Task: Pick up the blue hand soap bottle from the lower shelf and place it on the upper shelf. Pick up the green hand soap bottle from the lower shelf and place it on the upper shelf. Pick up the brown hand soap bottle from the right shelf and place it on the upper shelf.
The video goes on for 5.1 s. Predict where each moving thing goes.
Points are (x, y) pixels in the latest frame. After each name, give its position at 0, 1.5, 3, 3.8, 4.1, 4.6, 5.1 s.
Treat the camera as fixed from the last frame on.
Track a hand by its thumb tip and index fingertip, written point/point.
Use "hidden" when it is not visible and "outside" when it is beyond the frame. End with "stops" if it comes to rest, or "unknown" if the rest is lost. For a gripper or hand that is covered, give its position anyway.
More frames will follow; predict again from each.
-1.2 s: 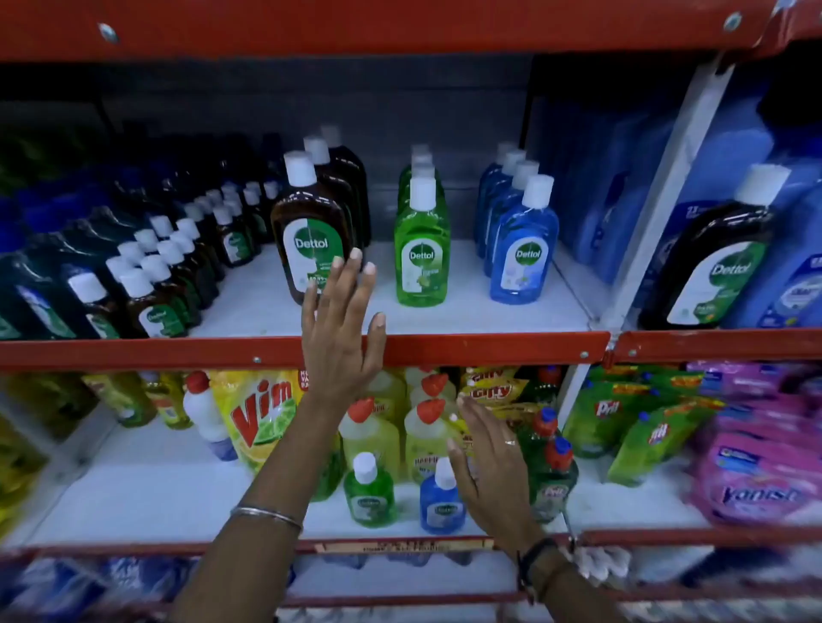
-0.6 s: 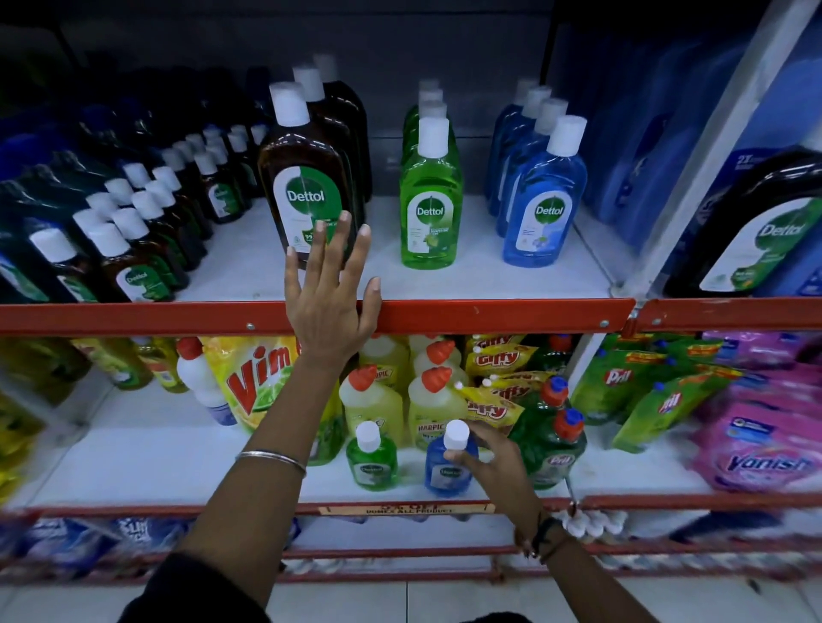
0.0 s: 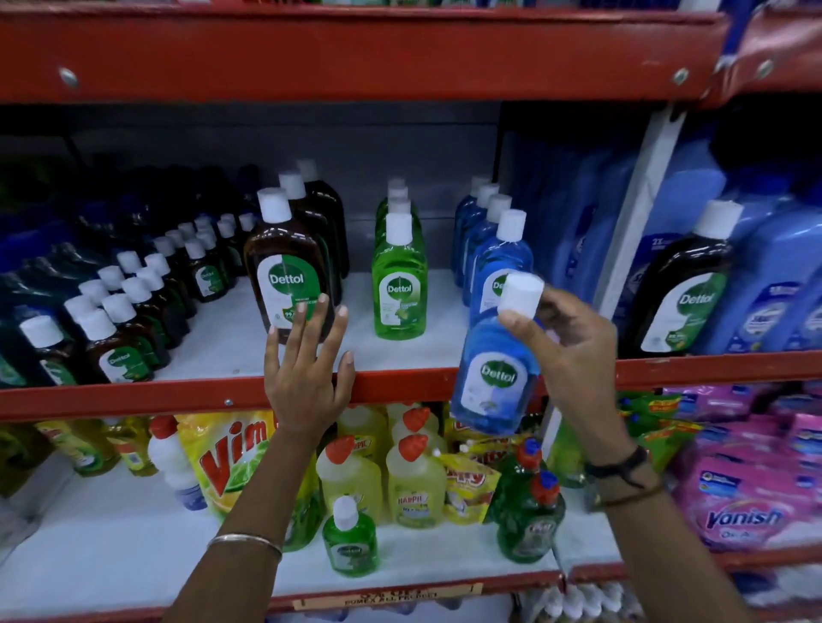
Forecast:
blue Dettol bottle: (497, 364) (519, 302) stops
green Dettol bottle: (349, 540) (344, 540) (402, 311) stops
large brown Dettol bottle: (683, 290) (683, 290) (683, 290) (683, 290) (684, 294) (701, 283) (348, 302)
left hand: (346, 343)/(337, 303) (318, 346)/(308, 307) (314, 346)/(308, 307) (312, 348)/(301, 312) (312, 349)/(301, 313) (315, 352)/(305, 310) (228, 342)/(213, 298)
right hand: (502, 314)/(512, 289) (330, 529)/(340, 490) (397, 250)/(408, 231) (724, 209)/(757, 187) (701, 235)/(711, 209) (714, 165)/(746, 148) (326, 186)/(363, 167)

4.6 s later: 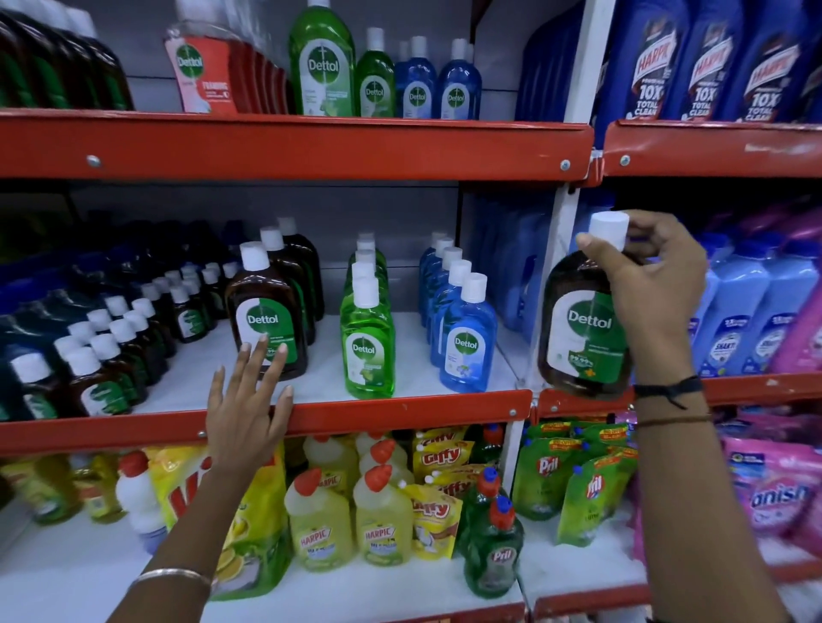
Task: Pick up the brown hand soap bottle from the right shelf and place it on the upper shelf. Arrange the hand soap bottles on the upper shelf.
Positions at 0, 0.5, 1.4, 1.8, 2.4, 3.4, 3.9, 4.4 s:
large brown Dettol bottle: (588, 316) (313, 333) (253, 337) stops
left hand: (286, 385)/(278, 347) (206, 376)/(194, 337) (204, 373)/(197, 334) (199, 338)/(210, 306) (186, 340)/(203, 309) (322, 334)/(335, 311) (378, 350)/(364, 316) (443, 322)/(448, 313)
right hand: (586, 228)/(610, 217) (293, 243)/(323, 228) (241, 277)/(258, 259) (291, 335)/(285, 317) (293, 333)/(288, 320) (410, 328)/(388, 323) unknown

